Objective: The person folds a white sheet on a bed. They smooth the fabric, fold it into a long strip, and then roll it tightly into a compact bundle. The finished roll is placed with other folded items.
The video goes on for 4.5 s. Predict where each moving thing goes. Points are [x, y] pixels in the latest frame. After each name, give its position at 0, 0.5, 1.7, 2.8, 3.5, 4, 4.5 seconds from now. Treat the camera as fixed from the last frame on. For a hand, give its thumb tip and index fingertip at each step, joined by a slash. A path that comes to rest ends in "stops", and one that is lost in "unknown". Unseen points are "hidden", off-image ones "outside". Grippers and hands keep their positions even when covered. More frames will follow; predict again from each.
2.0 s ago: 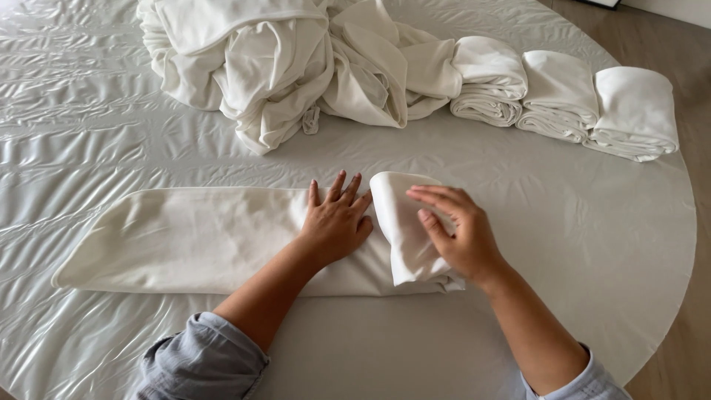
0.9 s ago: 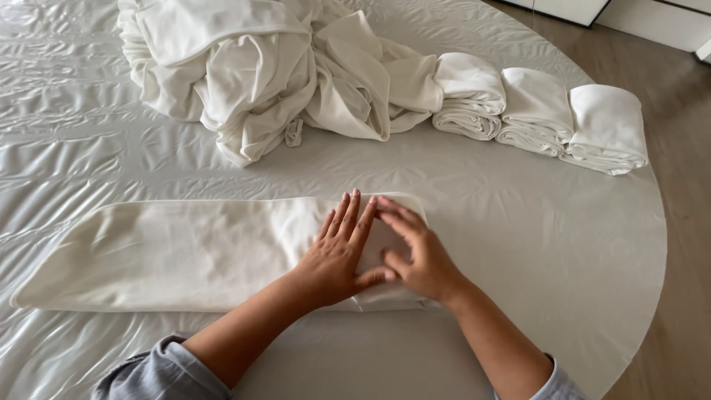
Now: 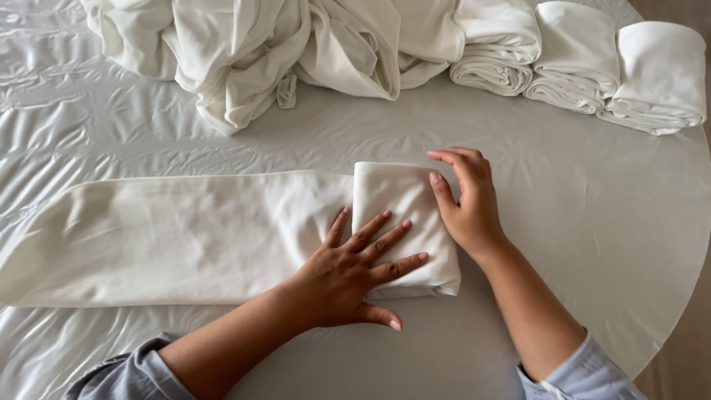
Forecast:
white sheet folded lengthwise: [250, 236] [233, 236] [234, 238] [247, 228] [199, 230] [221, 242] [217, 236]
left hand: [399, 332]/[425, 258] [377, 271]/[360, 186] [374, 283]/[354, 184] [379, 237]/[353, 173] [305, 235]/[315, 175] [252, 186]/[254, 157] [267, 154]/[265, 123]
right hand: [435, 174]/[431, 156] [375, 268]/[382, 203] [421, 249]/[446, 199] [370, 238]/[410, 202] [344, 260]/[293, 228] [343, 269]/[300, 225] [318, 279]/[283, 235]

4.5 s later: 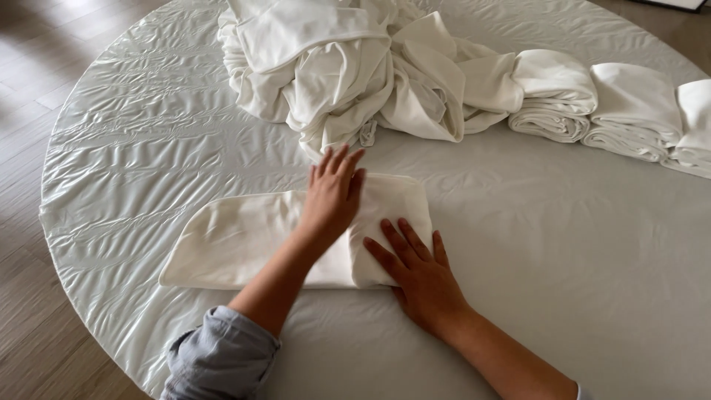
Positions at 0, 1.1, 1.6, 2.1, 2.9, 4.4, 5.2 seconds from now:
left hand: [363, 173]/[361, 151] [430, 259]/[392, 181] [431, 257]/[394, 183] [422, 257]/[394, 186] [357, 182]/[371, 168] [238, 203]/[227, 207] [230, 191]/[229, 199]
right hand: [391, 282]/[367, 240] [393, 170]/[419, 190] [399, 160]/[417, 180] [372, 186]/[371, 174] [354, 229]/[362, 179] [355, 240]/[360, 205] [389, 224]/[430, 179]

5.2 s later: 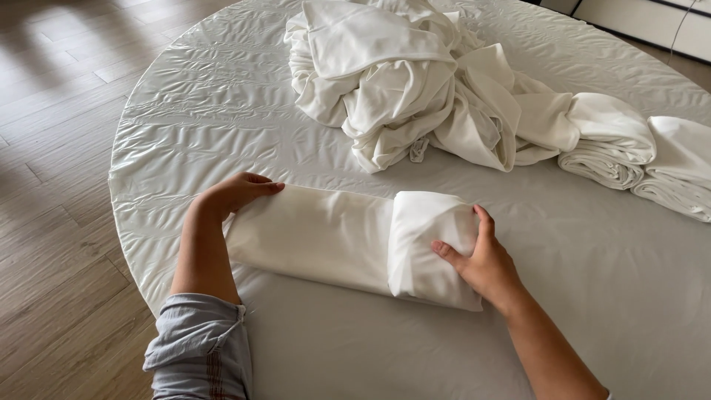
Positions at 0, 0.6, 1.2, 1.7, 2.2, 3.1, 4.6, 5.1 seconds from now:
white sheet folded lengthwise: [355, 243] [455, 246] [422, 241] [413, 242] [417, 248] [414, 248] [415, 253] [421, 248]
left hand: [282, 186]/[278, 193] [354, 215]/[348, 202] [380, 200]/[382, 180] [370, 213]/[374, 191] [404, 216]/[402, 199] [405, 195]/[400, 194] [370, 224]/[356, 218] [337, 206]/[323, 211]
right hand: [434, 242]/[477, 204] [530, 239]/[573, 189] [444, 249]/[447, 192] [394, 292]/[394, 242] [445, 216]/[439, 199] [445, 192]/[451, 197] [486, 245]/[451, 226] [430, 276]/[445, 235]

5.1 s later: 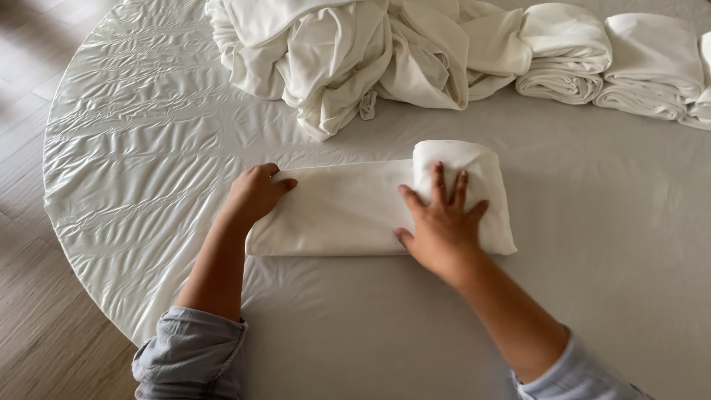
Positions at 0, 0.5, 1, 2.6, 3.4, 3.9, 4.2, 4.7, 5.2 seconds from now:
white sheet folded lengthwise: [383, 207] [408, 209] [406, 209] [398, 218] [401, 221] [395, 221] [394, 220] [392, 224] [410, 223]
left hand: [291, 181]/[279, 190] [264, 167]/[246, 177] [251, 166]/[232, 179] unknown
right hand: [395, 233]/[404, 188] [614, 223]/[589, 184] [562, 216]/[560, 169] [697, 210]/[699, 229] [652, 190]/[664, 231] [633, 166]/[651, 199] [616, 158]/[626, 178] [627, 157]/[640, 179] [646, 202]/[675, 218]

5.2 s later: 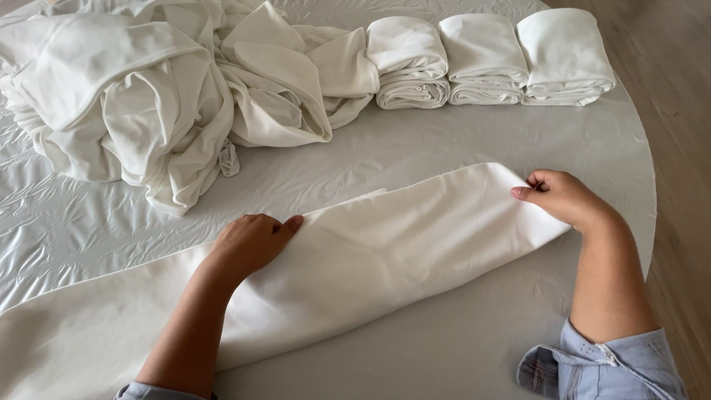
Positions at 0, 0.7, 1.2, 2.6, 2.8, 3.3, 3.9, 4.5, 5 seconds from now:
white sheet folded lengthwise: [298, 282] [303, 277] [293, 279] [279, 282] [284, 282] [253, 291] [241, 299] stops
left hand: [297, 217]/[264, 253] [290, 215]/[282, 245] stops
right hand: [513, 192]/[539, 201] [512, 178]/[526, 189] [507, 161]/[501, 148] [516, 185]/[491, 171] [544, 193]/[522, 182] [435, 220]/[428, 176] [368, 253]/[366, 212] [442, 197]/[456, 178] [373, 262]/[369, 214]

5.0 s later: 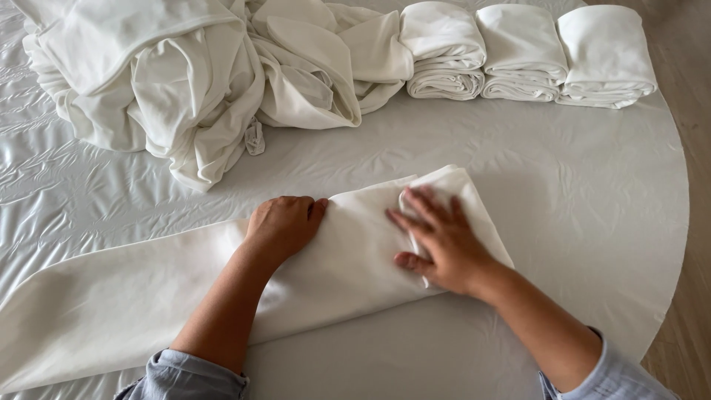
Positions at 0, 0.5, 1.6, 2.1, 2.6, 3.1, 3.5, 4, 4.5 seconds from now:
white sheet folded lengthwise: [267, 278] [268, 278] [267, 278] [266, 278] [265, 275] [265, 276] [239, 283] [197, 288] [178, 290]
left hand: [320, 199]/[306, 228] [320, 199]/[306, 227] [319, 199]/[305, 227] [320, 199]/[305, 227] [408, 256]/[407, 216] [418, 311]/[412, 250] [411, 315]/[412, 253] [384, 262]/[369, 208] [323, 188]/[316, 165]
right hand: [399, 252]/[398, 203] [393, 257]/[387, 215] [393, 257]/[387, 215] [440, 205]/[447, 170] [470, 211]/[478, 213] [466, 217]/[466, 191] [424, 221]/[429, 176] [359, 243]/[371, 189] [337, 275]/[346, 219]

